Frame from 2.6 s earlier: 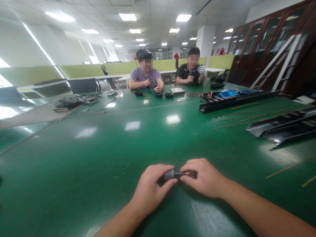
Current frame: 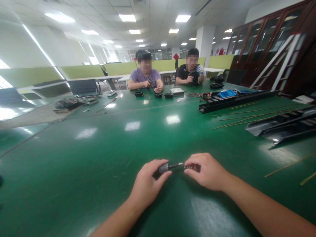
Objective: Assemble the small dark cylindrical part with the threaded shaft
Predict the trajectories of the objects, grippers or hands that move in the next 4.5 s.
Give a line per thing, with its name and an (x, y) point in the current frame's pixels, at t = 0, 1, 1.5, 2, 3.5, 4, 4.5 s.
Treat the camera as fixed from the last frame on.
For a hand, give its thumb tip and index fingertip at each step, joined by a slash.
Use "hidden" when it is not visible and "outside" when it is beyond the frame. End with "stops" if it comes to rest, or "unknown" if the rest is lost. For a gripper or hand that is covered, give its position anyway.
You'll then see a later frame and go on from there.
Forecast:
small dark coil spring: (188, 167) (182, 168) (181, 170) (180, 214) hidden hidden hidden
right hand: (185, 172)/(185, 171) (180, 172)/(178, 170) (180, 175)/(176, 171) outside/(175, 219) (194, 235)/(173, 213) (194, 236)/(173, 214) (191, 224)/(171, 201)

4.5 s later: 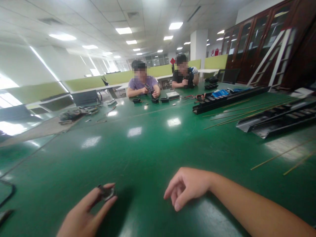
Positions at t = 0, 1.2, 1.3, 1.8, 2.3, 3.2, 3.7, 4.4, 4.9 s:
right hand: (178, 217)/(163, 198) (178, 175)/(171, 168) (177, 175)/(172, 170) (177, 175)/(174, 175) (177, 175)/(174, 176) (178, 176)/(176, 176) stops

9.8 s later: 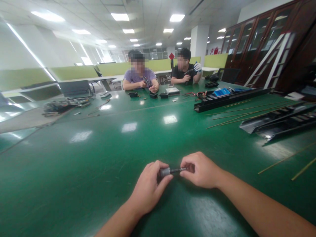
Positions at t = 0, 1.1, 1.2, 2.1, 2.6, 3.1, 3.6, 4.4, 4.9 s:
dark cylindrical part with shaft: (166, 172) (166, 172) (166, 172) (165, 171) (165, 171) (161, 168) (158, 165) hidden hidden
small dark coil spring: (184, 169) (186, 169) (186, 169) (187, 168) (188, 168) (187, 170) (184, 174) (179, 180) (179, 180)
left hand: (170, 176)/(169, 170) (170, 175)/(168, 170) (169, 176)/(168, 170) (169, 175)/(168, 169) (169, 175)/(167, 169) (166, 168)/(163, 166) (163, 166)/(161, 159) unknown
right hand: (182, 174)/(183, 174) (184, 175)/(185, 174) (184, 175)/(185, 174) (185, 174)/(186, 173) (185, 173)/(186, 173) (185, 176)/(186, 174) (183, 182)/(184, 179) (178, 187)/(176, 183) (178, 187)/(174, 183)

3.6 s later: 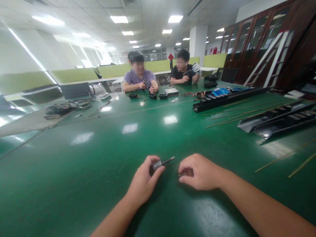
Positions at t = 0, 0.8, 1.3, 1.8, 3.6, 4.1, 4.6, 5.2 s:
small dark coil spring: (183, 174) (178, 179) (177, 179) hidden hidden hidden hidden hidden
right hand: (181, 181)/(182, 178) (177, 187)/(175, 183) (177, 187)/(173, 182) outside/(185, 228) (170, 225)/(180, 210) (170, 229)/(180, 215) outside/(177, 224) (175, 191)/(187, 183)

